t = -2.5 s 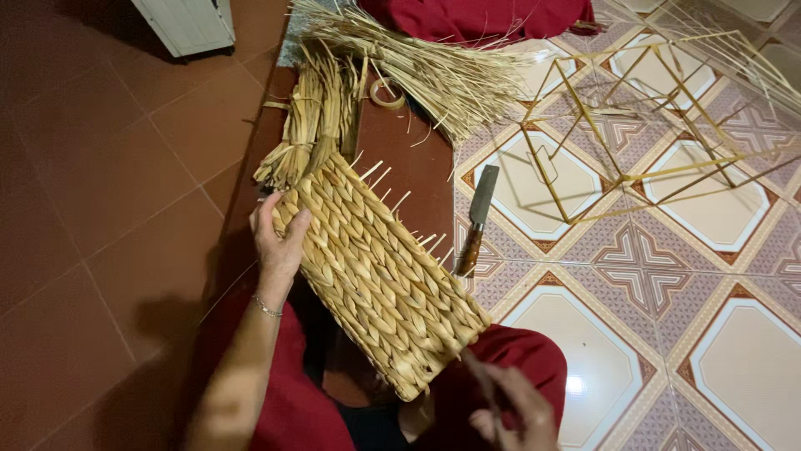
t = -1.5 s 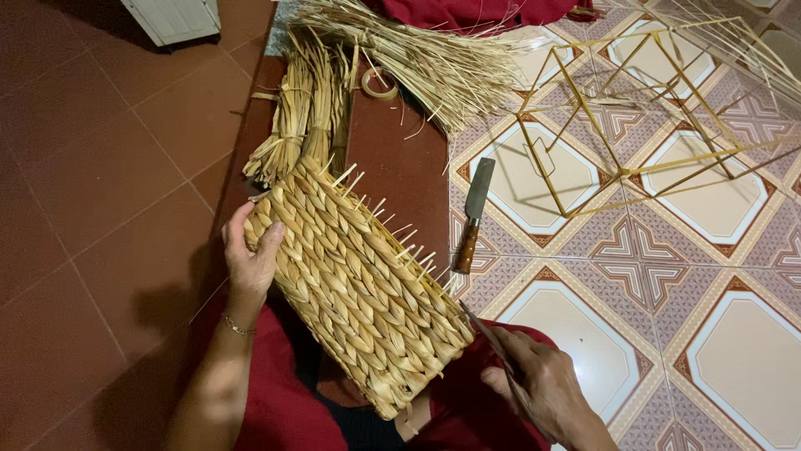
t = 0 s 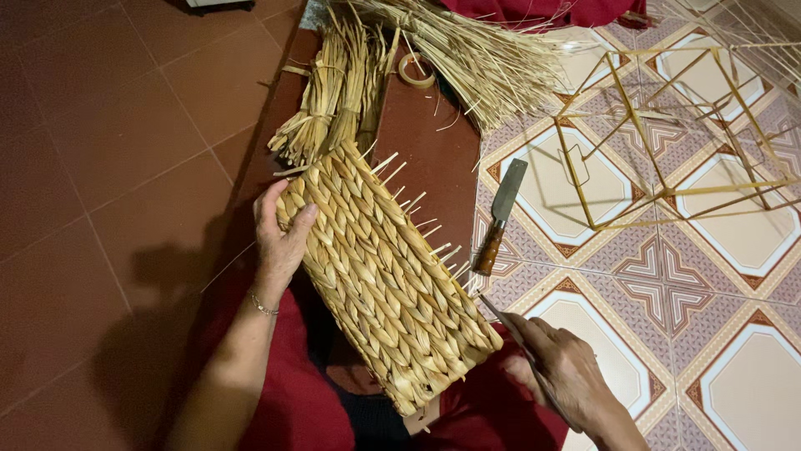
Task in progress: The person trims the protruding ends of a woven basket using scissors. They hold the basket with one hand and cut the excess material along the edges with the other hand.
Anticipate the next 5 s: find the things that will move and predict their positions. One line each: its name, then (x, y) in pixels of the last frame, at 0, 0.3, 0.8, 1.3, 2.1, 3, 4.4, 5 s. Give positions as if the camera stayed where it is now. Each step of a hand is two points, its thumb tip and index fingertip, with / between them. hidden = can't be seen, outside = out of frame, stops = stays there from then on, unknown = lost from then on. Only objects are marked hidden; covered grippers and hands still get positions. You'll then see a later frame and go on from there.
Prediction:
dark metal scissors: (521, 341) (515, 338) (517, 333) (515, 333) (502, 316) (497, 308) (487, 294) (483, 291)
right hand: (504, 361)/(511, 315) (498, 353)/(506, 314) (506, 343)/(501, 314) (504, 349)/(504, 319) (490, 319)/(489, 296) (481, 316)/(485, 286) (477, 291)/(471, 287) (476, 290)/(471, 281)

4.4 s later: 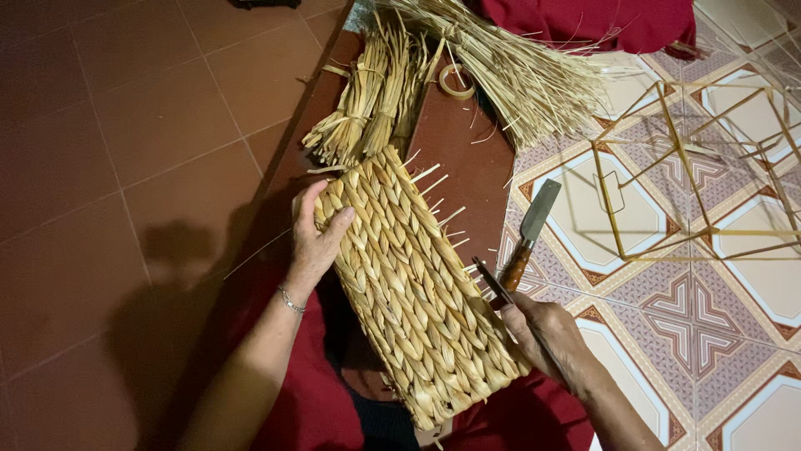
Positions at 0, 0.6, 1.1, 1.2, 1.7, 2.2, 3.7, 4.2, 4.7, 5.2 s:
dark metal scissors: (516, 311) (511, 307) (511, 282) (506, 278) (491, 280) (491, 279) (502, 285) (496, 285) (508, 271) (492, 268)
right hand: (508, 307)/(499, 302) (505, 306)/(498, 296) (503, 285)/(497, 272) (492, 283)/(493, 263) (478, 295)/(482, 250) (475, 289)/(481, 253) (484, 305)/(488, 257) (486, 285)/(480, 250) (504, 276)/(502, 281) (479, 279)/(485, 245)

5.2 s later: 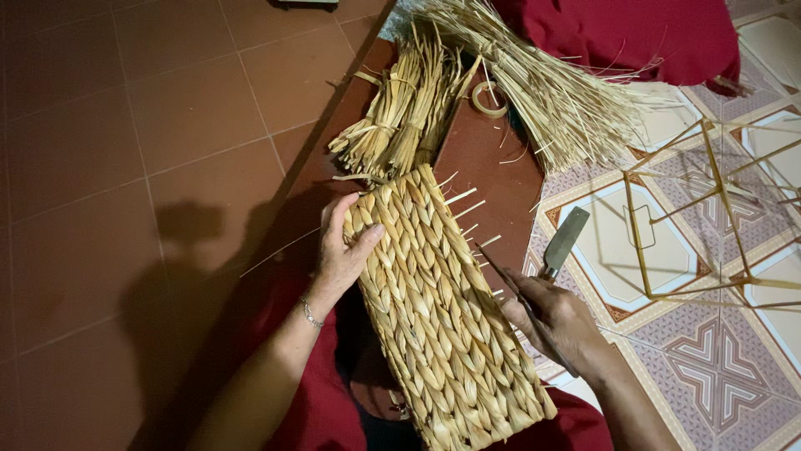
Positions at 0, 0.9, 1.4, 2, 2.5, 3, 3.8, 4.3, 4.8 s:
dark metal scissors: (518, 296) (517, 280) (507, 272) (506, 266) (496, 255) (500, 254) (490, 242) (493, 237) (486, 226)
right hand: (506, 306)/(512, 271) (510, 288)/(512, 263) (490, 274)/(489, 255) (498, 267)/(496, 256) (483, 252)/(483, 242) (483, 252)/(488, 244) (477, 241)/(478, 236) (481, 233)/(488, 229) (468, 225)/(480, 213)

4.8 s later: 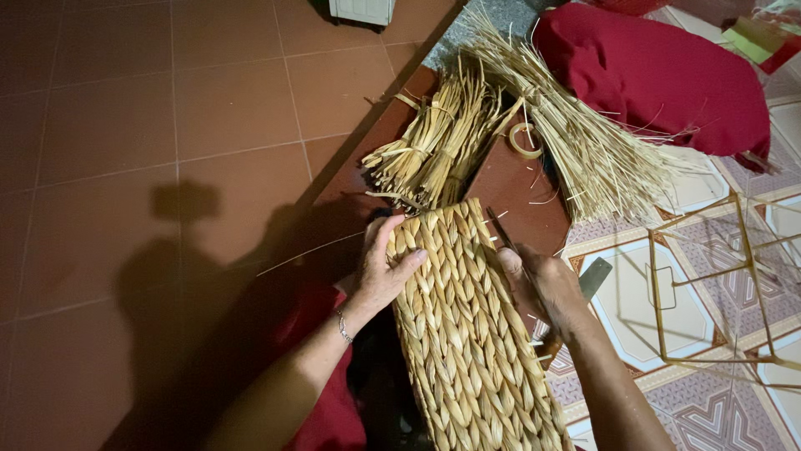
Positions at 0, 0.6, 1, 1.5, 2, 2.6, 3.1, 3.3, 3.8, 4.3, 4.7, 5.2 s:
woven basket: (473, 336) (494, 341) (491, 334) (489, 303) (481, 321) (458, 379) (454, 374) (433, 364) (429, 364) (431, 366) (431, 356) (447, 356)
dark metal scissors: (519, 261) (604, 330) (606, 420) (596, 406) (572, 388) (590, 435) (509, 439) (498, 435) (464, 434) (466, 447) (466, 437) (434, 425)
left hand: (422, 254)/(401, 219) (431, 254)/(415, 213) (441, 270)/(416, 226) (474, 446)/(483, 397) (416, 370)/(421, 338) (395, 350)/(404, 336) (421, 397)/(429, 375) (449, 391)/(440, 370) (421, 364)/(421, 361) (362, 397)/(362, 371) (361, 395)/(352, 396) (367, 408)/(363, 407)
right hand: (504, 258)/(513, 247) (610, 330)/(590, 322) (601, 411)/(585, 391) (583, 399)/(569, 388) (550, 375)/(556, 355) (583, 432)/(569, 400) outside/(483, 403) outside/(476, 406) outside/(437, 416) outside/(432, 417) outside/(430, 411) (471, 433)/(407, 410)

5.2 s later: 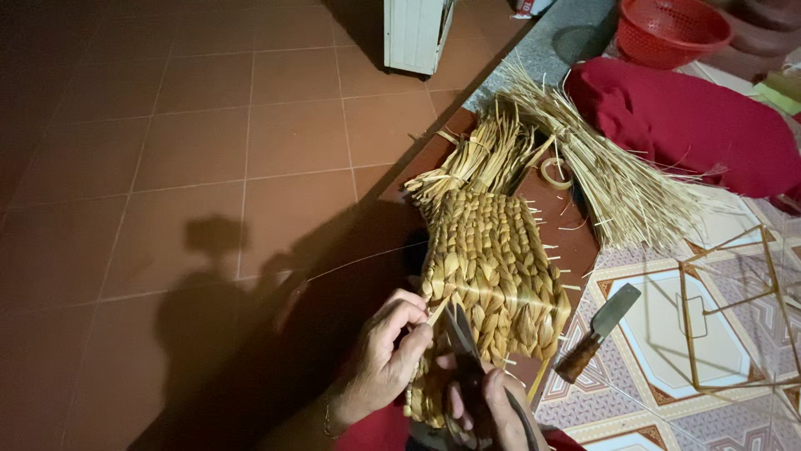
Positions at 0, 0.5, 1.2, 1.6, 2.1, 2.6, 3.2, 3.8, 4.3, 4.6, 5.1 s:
woven basket: (488, 301) (498, 300) (500, 300) (497, 299) (482, 300) (460, 285) (453, 285) (459, 284) (462, 286) stops
dark metal scissors: (472, 371) (470, 371) (476, 364) (472, 361) (479, 355) (509, 346) (478, 349) (454, 344) (448, 339) (447, 338) (435, 361)
left hand: (425, 328)/(422, 326) (432, 328)/(428, 327) (435, 332)/(433, 331) (439, 330)/(436, 333) (378, 301)/(382, 273) (430, 298)/(432, 262) (427, 284)/(418, 268) (415, 268)/(415, 263) (419, 271)/(412, 268) (421, 275)/(416, 271) (398, 262)/(399, 249)
right hand: (506, 369)/(447, 365) (501, 366)/(444, 363) (497, 363)/(454, 358) (485, 361)/(469, 363) (499, 353)/(453, 345) (537, 336)/(481, 319) (505, 353)/(456, 340) (477, 324)/(428, 342) (467, 314)/(421, 342) (465, 311)/(416, 332) (446, 379)/(425, 369)

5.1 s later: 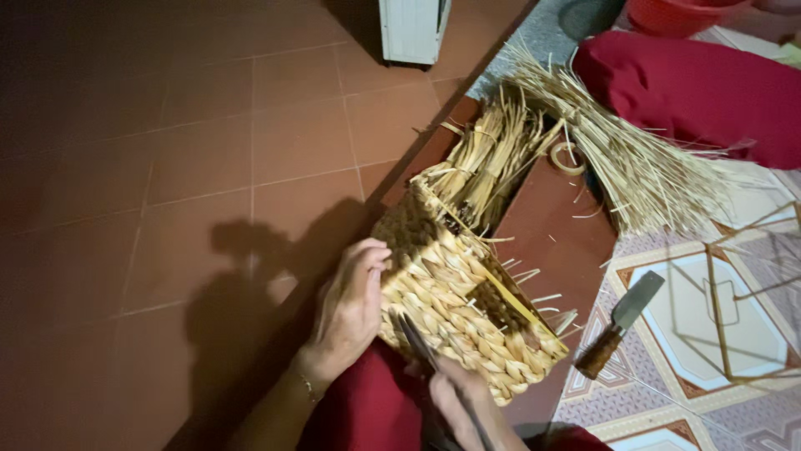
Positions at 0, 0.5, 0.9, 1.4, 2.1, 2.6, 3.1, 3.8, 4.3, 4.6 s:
woven basket: (461, 291) (475, 297) (455, 289) (454, 291) (450, 291) (452, 295) (455, 290) (452, 292) (436, 279) (382, 258)
dark metal scissors: (432, 366) (596, 396) (592, 385) (585, 376) (575, 382) (561, 371) (593, 367) (585, 392) (549, 407) (566, 404)
left hand: (382, 269)/(382, 256) (435, 283)/(434, 272) (477, 345)/(485, 325) (473, 350)/(484, 327) (468, 346)/(480, 326) (475, 350)/(485, 328) (460, 335)/(466, 317) (494, 353)/(509, 319) (525, 323)/(490, 308) (413, 222)/(396, 235)
right hand: (442, 386)/(424, 373) (572, 392)/(575, 375) (575, 395)/(587, 359) (563, 379)/(578, 356) (552, 396)/(576, 359) (537, 378)/(564, 341) (577, 370)/(588, 345) (569, 383)/(565, 371) (540, 390)/(538, 380) (555, 394)/(552, 384)

